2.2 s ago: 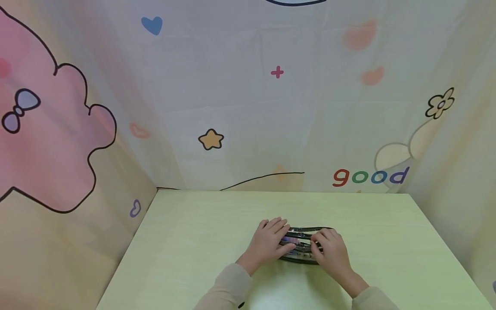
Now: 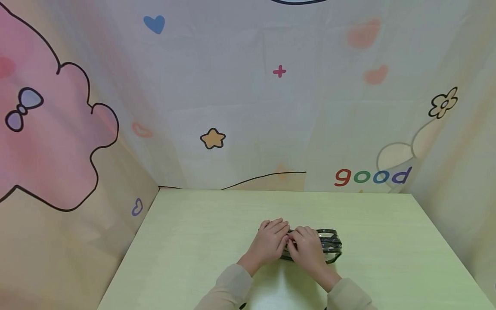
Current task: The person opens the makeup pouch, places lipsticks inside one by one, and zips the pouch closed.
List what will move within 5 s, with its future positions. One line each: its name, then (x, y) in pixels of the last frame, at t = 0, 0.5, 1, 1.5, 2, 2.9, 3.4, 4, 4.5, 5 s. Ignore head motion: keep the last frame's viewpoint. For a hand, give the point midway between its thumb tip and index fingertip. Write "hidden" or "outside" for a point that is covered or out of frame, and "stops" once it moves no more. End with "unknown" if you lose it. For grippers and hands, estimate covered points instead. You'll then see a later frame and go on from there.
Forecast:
left hand: (289, 226) (289, 227) (289, 226) (290, 229) (291, 233) (292, 237) (295, 238) (295, 240) (296, 239) (299, 236)
right hand: (289, 233) (297, 233) (310, 231) stops

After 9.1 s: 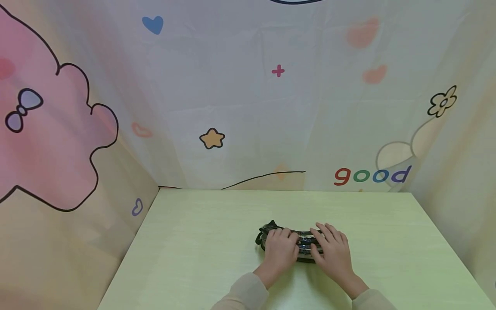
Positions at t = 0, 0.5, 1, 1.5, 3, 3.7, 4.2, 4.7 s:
left hand: (295, 233) (290, 231) (285, 229) (279, 227) (262, 223) (256, 224) stops

